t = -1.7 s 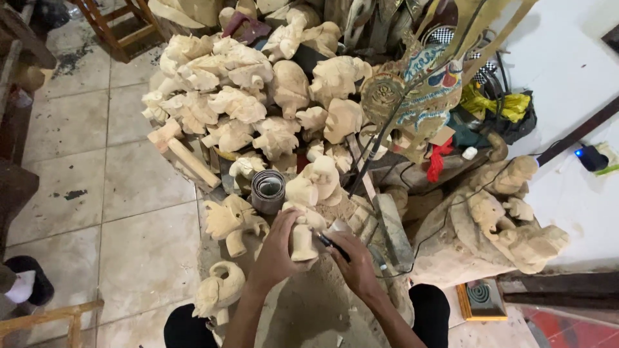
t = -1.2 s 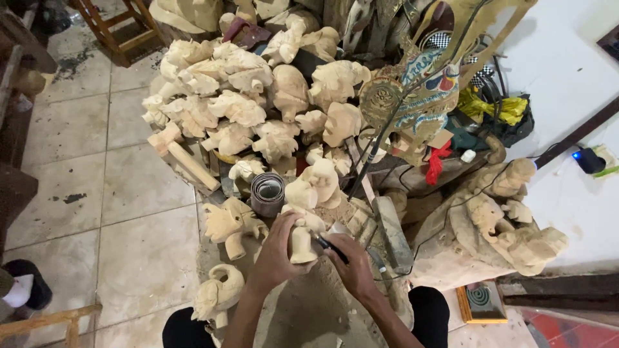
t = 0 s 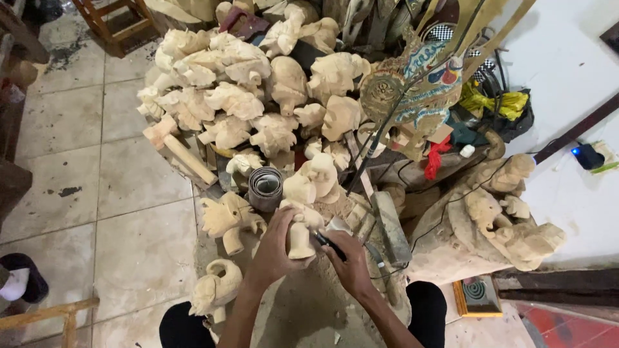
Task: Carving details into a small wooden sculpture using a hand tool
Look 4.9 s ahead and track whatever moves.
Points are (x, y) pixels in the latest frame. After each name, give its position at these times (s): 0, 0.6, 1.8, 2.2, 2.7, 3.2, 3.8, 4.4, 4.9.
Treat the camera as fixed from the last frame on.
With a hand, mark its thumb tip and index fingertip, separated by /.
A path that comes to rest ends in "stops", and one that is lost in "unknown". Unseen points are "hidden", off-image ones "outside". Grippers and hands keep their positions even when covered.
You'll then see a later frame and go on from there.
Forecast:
black corded rotary carving tool: (334, 247) (336, 244) (336, 245) (343, 243) (357, 233) (356, 232) (352, 235) (353, 235) (354, 244)
left hand: (317, 256)/(300, 212) (318, 256)/(299, 211) (326, 255)/(305, 211) (330, 253)/(309, 212) (328, 266)/(309, 218) (330, 267)/(314, 215) (320, 264)/(316, 215) (323, 265)/(317, 213) (325, 265)/(318, 214)
right hand: (322, 245)/(320, 233) (326, 243)/(321, 228) (330, 248)/(324, 230) (336, 247)/(332, 229) (348, 235)/(344, 222) (349, 236)/(343, 223) (342, 236)/(341, 229) (341, 236)/(339, 228) (339, 247)/(339, 240)

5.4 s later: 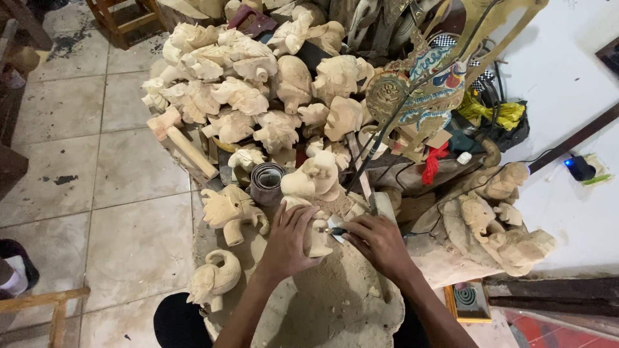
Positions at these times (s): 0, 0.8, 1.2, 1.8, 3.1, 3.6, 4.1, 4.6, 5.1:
black corded rotary carving tool: (353, 233) (353, 239) (351, 236) (346, 240) (344, 243) (343, 243) (350, 242) (350, 242) (333, 243)
left hand: (323, 257)/(319, 208) (326, 260)/(316, 211) (320, 260)/(314, 215) (319, 259)/(312, 215) (322, 260)/(309, 216) (322, 259)/(309, 215) (320, 269)/(306, 219) (322, 268)/(306, 223) (314, 251)/(296, 214)
right hand: (344, 236)/(341, 228) (339, 242)/(336, 228) (340, 237)/(335, 226) (336, 241)/(332, 229) (335, 241)/(332, 231) (335, 240)/(330, 233) (342, 239)/(337, 228) (342, 240)/(337, 230) (328, 242)/(322, 230)

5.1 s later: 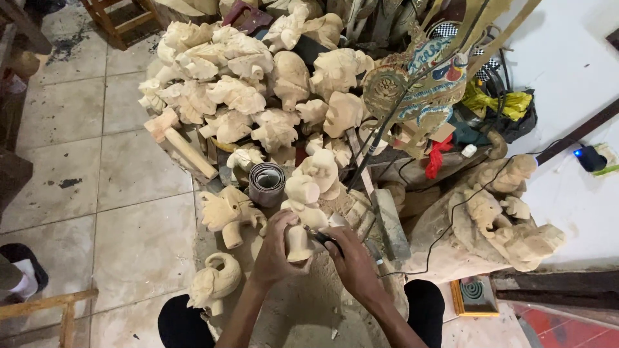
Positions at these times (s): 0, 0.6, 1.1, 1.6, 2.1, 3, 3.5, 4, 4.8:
right hand: (328, 244)/(322, 231) (321, 243)/(316, 231) (319, 247)/(314, 234) (319, 243)/(316, 233) (322, 239)/(318, 225) (319, 240)/(313, 233) (319, 245)/(311, 240) (317, 248)/(312, 242) (322, 242)/(310, 235)

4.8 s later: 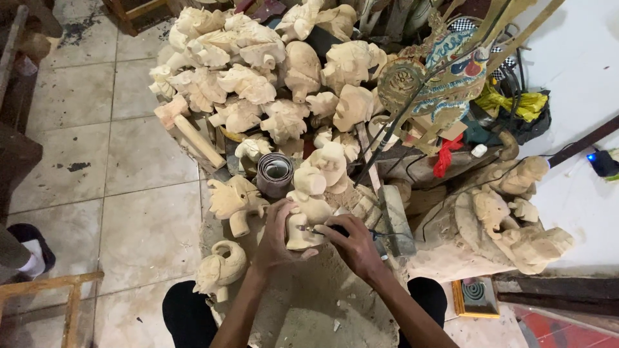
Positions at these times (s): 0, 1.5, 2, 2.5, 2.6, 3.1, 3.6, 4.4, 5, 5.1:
left hand: (319, 253)/(295, 204) (320, 250)/(297, 204) (319, 253)/(295, 206) (313, 243)/(294, 203) stops
right hand: (328, 233)/(317, 226) (315, 236)/(310, 232) (319, 239)/(310, 229) (317, 239)/(313, 224) (317, 238)/(314, 224) (316, 237)/(314, 223) (313, 237)/(312, 225) (316, 233)/(313, 224) stops

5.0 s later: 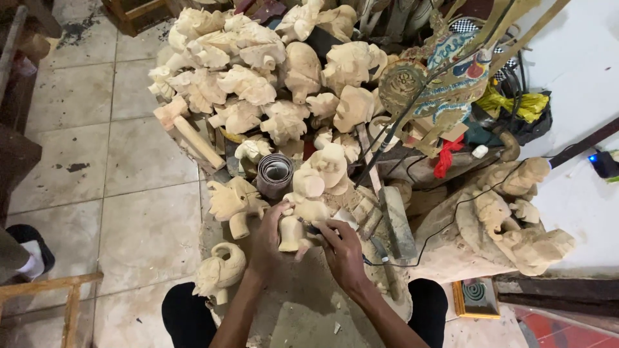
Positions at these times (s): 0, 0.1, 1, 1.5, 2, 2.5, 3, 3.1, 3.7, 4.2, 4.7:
black corded rotary carving tool: (334, 239) (334, 238) (339, 238) (340, 238) (336, 238) (340, 234) (336, 238) (337, 234) (336, 237) (339, 236) (333, 211)
right hand: (320, 236)/(319, 224) (320, 236)/(318, 222) (318, 233)/(316, 223) (316, 234)/(313, 226) (314, 237)/(310, 231) (319, 227)/(311, 220) (313, 237)/(309, 231) (319, 233)/(314, 226) (319, 233)/(313, 225) (322, 235)/(317, 220) (317, 218)/(305, 216)

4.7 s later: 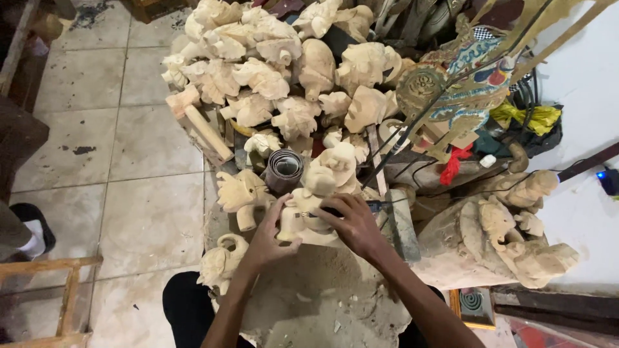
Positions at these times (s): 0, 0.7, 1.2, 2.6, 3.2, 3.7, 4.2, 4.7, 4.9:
black corded rotary carving tool: (342, 210) (343, 208) (341, 212) (342, 233) (339, 239) (339, 242) (338, 248) (336, 257) (334, 258)
left hand: (303, 245)/(290, 196) (304, 241)/(296, 191) (305, 241)/(297, 190) (307, 242)/(299, 192) (315, 245)/(294, 192) (313, 245)/(297, 192) (315, 245)/(300, 192) (319, 249)/(297, 199) (320, 246)/(298, 199)
right hand: (325, 216)/(313, 213) (324, 219)/(314, 209) (324, 220)/(315, 214) (324, 233)/(314, 227) (317, 240)/(309, 235) (318, 241)/(309, 235) (324, 247)/(319, 237) (325, 253)/(323, 242) (324, 255)/(322, 241)

